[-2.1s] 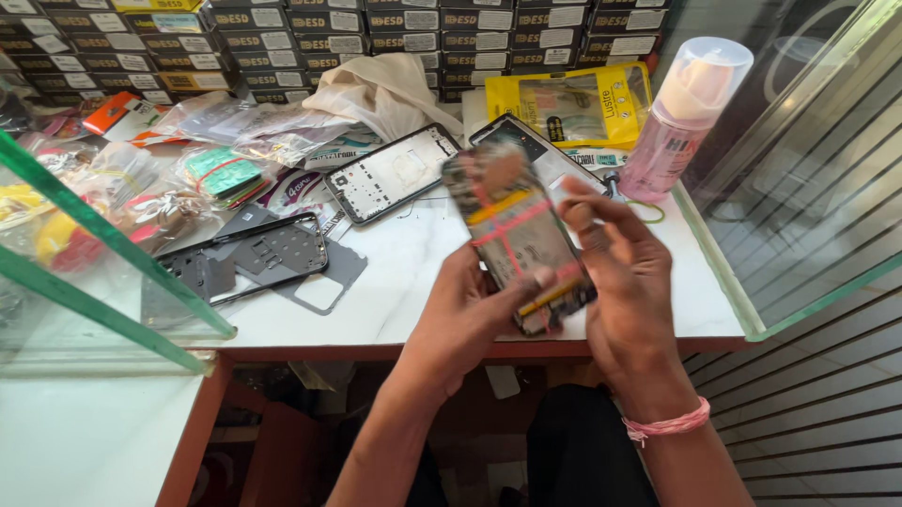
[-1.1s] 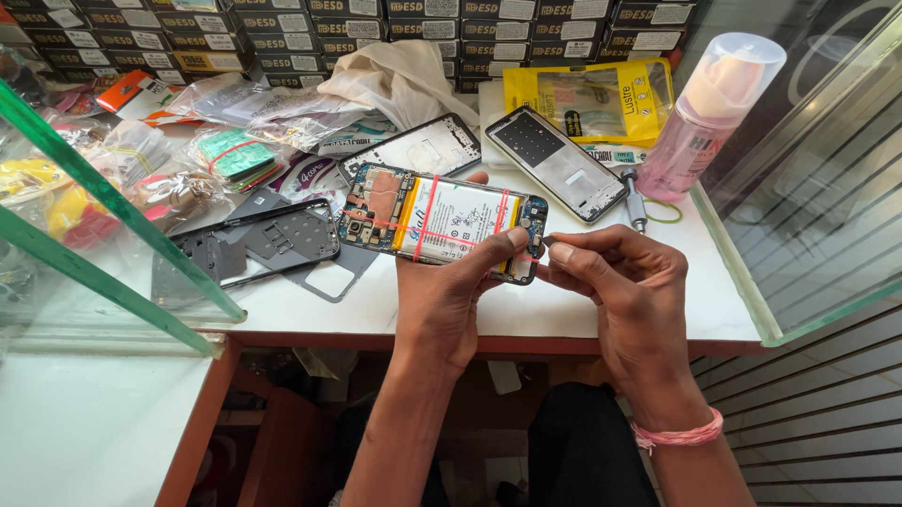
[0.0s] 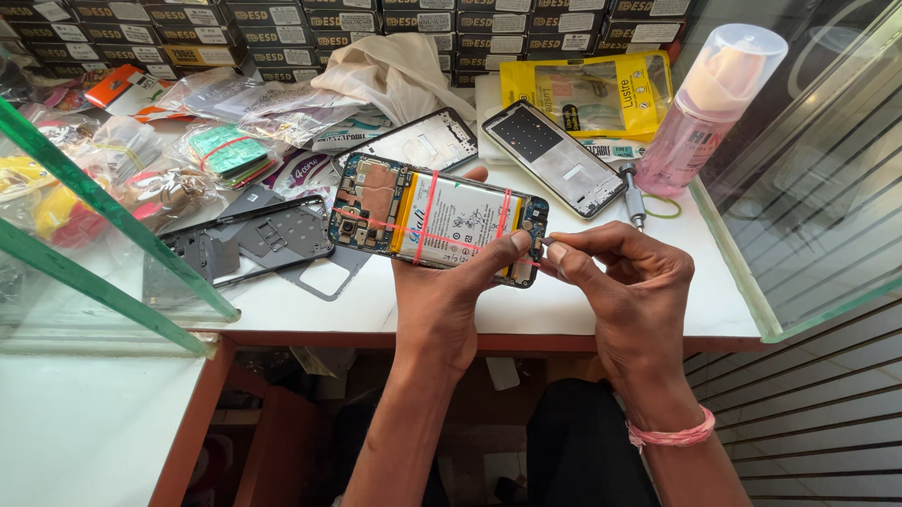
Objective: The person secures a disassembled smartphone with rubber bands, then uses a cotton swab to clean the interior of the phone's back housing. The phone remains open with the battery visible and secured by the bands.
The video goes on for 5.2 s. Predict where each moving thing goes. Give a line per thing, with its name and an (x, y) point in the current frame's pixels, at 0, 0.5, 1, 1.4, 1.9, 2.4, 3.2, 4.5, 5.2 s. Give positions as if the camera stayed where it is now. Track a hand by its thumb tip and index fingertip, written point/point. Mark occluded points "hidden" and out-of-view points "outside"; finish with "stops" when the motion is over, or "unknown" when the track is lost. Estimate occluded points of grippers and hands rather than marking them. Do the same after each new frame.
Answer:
right hand: (562, 248)/(558, 238) (569, 240)/(569, 237) (567, 245)/(567, 242) (565, 244)/(568, 240) (561, 248)/(564, 242) (572, 247)/(580, 247) (552, 264)/(558, 255) (559, 260)/(568, 256) (568, 251)/(574, 244)

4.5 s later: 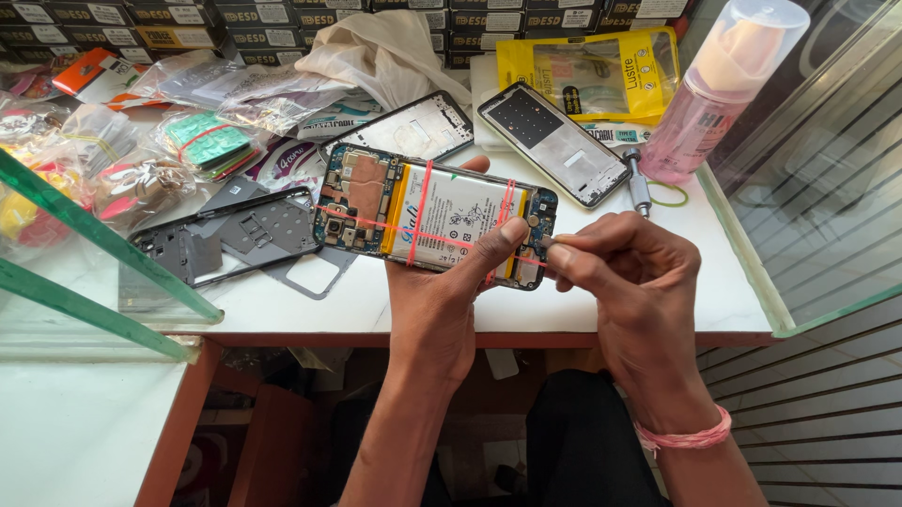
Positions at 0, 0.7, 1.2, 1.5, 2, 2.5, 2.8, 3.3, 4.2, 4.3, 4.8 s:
opened smartphone with battery and rubber bands: (435, 215) (439, 217) (440, 217) (444, 217) (446, 218) (463, 213) (455, 219) (461, 218) (431, 203) stops
light blue phone back housing with grey interior: (409, 135) (409, 135) (409, 135) (409, 135) (409, 135) (409, 135) (409, 135) (409, 135) (409, 135) (404, 144) (355, 78)
small thin scraping tool: (548, 242) (556, 234) (566, 228) (563, 226) (557, 229) (568, 199) (563, 199) (573, 197) hidden hidden hidden
left hand: (517, 229)/(477, 165) (520, 235)/(480, 170) (524, 239)/(484, 172) (528, 242)/(488, 171) (531, 244)/(490, 173) (493, 208)/(508, 216) (491, 206)/(511, 213) (467, 215)/(492, 210) (380, 158)/(329, 144) (388, 165)/(306, 143) (366, 104)/(333, 82)
right hand: (561, 256)/(571, 253) (572, 247)/(578, 240) (589, 239)/(591, 234) (582, 240)/(590, 233) (573, 243)/(580, 233) (580, 214)/(581, 209) (580, 213)/(582, 204) (586, 211)/(587, 206) (555, 223)/(563, 219) (558, 220)/(566, 216) (547, 223)/(560, 226)

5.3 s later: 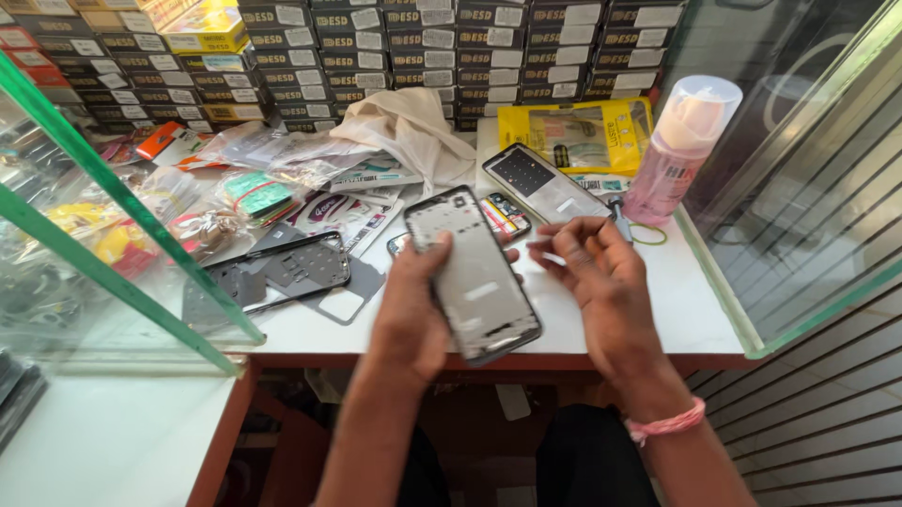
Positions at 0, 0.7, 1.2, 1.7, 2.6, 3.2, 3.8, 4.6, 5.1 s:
light blue phone back housing with grey interior: (472, 276) (493, 296) (489, 300) (486, 301) (479, 302) (479, 304) (481, 297) stops
small thin scraping tool: hidden (540, 265) (546, 262) (535, 305) (533, 255) (531, 261) (529, 303) (528, 342) (558, 284)
left hand: (449, 230)/(477, 220) (506, 251)/(522, 257) (504, 253)/(520, 255) (503, 253)/(518, 260) (495, 250)/(513, 256) (493, 248)/(509, 252) (490, 244)/(505, 248) (477, 240)/(494, 245) (480, 239)/(497, 245)
right hand: (565, 238)/(562, 236) (548, 276)/(548, 259) (552, 272)/(551, 252) (554, 323)/(543, 299) (552, 270)/(542, 248) (554, 277)/(541, 256) (559, 327)/(539, 299) (561, 366)/(541, 339) (567, 297)/(570, 281)

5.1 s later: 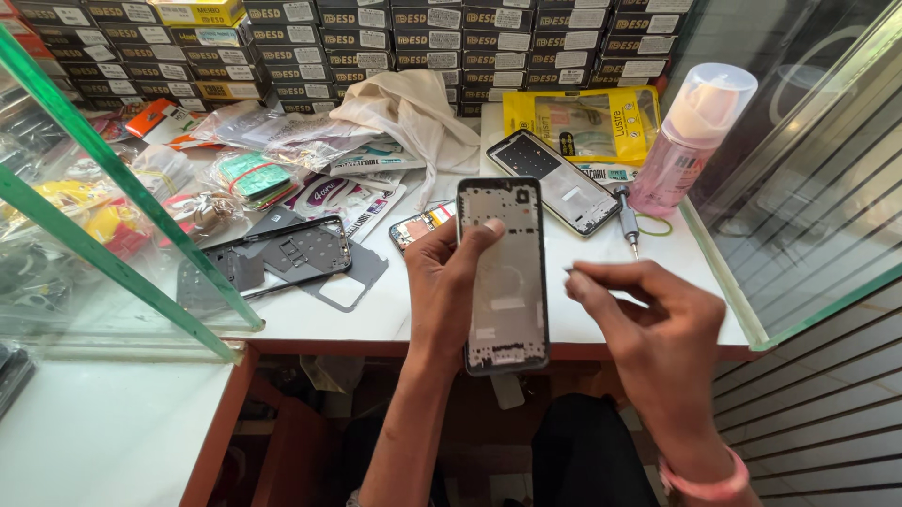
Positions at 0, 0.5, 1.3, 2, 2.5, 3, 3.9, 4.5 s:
light blue phone back housing with grey interior: (503, 276) (515, 283) (512, 282) (510, 283) (512, 284) (513, 290) (514, 295) (522, 300)
small thin scraping tool: (569, 269) (552, 221) (546, 222) (537, 221) (534, 226) (545, 265) (556, 303) (553, 243)
left hand: (490, 223)/(507, 229) (507, 236)/(512, 228) (506, 236)/(510, 226) (502, 237)/(505, 229) (503, 241)/(504, 226) (503, 243)/(506, 229) (511, 249)/(515, 236) (518, 254)/(520, 239)
right hand: (578, 282)/(581, 266) (559, 231)/(562, 218) (549, 233)/(559, 216) (536, 236)/(548, 219) (531, 235)/(544, 219) (547, 278)/(557, 257) (560, 318)/(569, 298) (553, 255)/(565, 239)

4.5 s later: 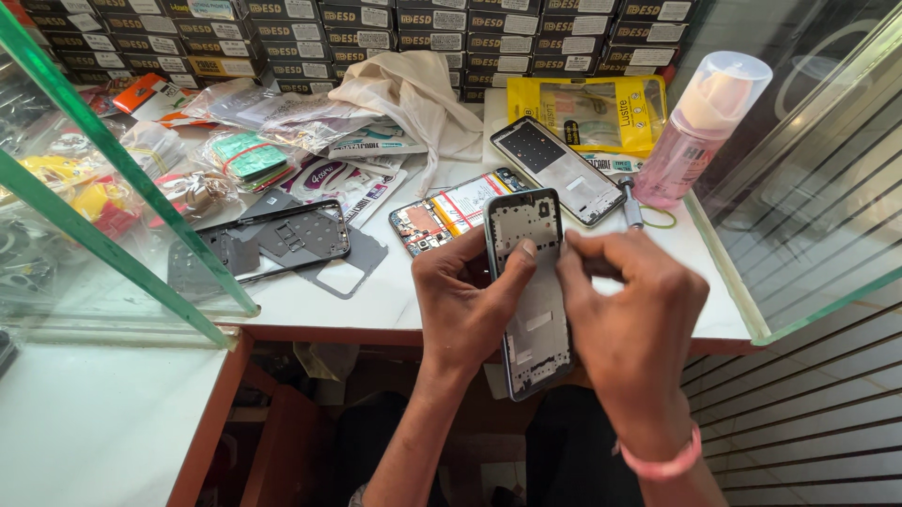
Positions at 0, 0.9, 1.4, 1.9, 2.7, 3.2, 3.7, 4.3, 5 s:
light blue phone back housing with grey interior: (530, 293) (530, 292) (530, 290) (531, 291) (530, 294) (515, 274) (489, 213) (536, 291) (493, 205)
small thin scraping tool: (564, 235) (565, 226) (561, 192) (558, 191) (568, 271) (584, 244) (597, 220) (633, 214) (634, 216)
left hand: (527, 245)/(529, 231) (531, 246)/(531, 229) (531, 246)/(533, 231) (531, 246)/(534, 231) (528, 248)/(530, 233) (501, 231)/(506, 225) (495, 212)/(488, 197) (559, 320)/(603, 298) (469, 208)/(448, 200)
right hand: (563, 248)/(576, 232) (574, 243)/(580, 227) (567, 201)/(576, 187) (569, 202)/(572, 183) (575, 285)/(584, 270) (602, 373)/(612, 339) (602, 233)/(604, 228) (638, 232)/(632, 223) (638, 234)/(635, 215)

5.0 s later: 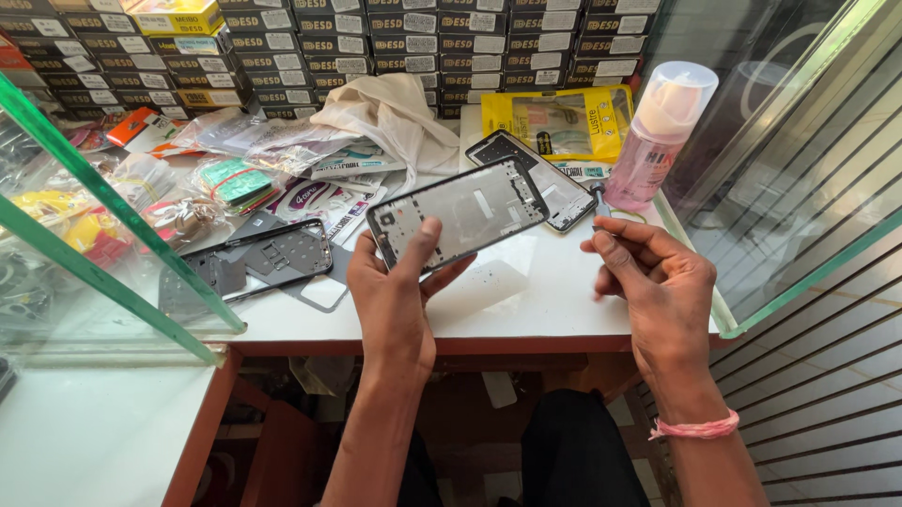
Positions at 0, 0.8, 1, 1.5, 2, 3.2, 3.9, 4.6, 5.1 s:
light blue phone back housing with grey interior: (458, 218) (497, 242) (499, 243) (496, 243) (495, 245) (501, 253) (498, 252) stops
small thin scraping tool: (595, 223) (536, 286) (538, 288) (540, 287) (539, 290) (493, 295) (542, 297) (544, 297) (564, 292)
left hand: (435, 222)/(417, 215) (458, 234)/(460, 218) (455, 236)/(457, 218) (453, 237)/(455, 221) (453, 235)/(454, 221) (467, 242)/(470, 223) (467, 244)/(469, 220) stops
right hand: (599, 239)/(597, 221) (549, 303)/(546, 280) (549, 303)/(547, 282) (552, 304)/(549, 281) (549, 304)/(548, 281) (516, 316)/(500, 297) (567, 317)/(551, 301) (574, 322)/(546, 297) (597, 316)/(572, 295)

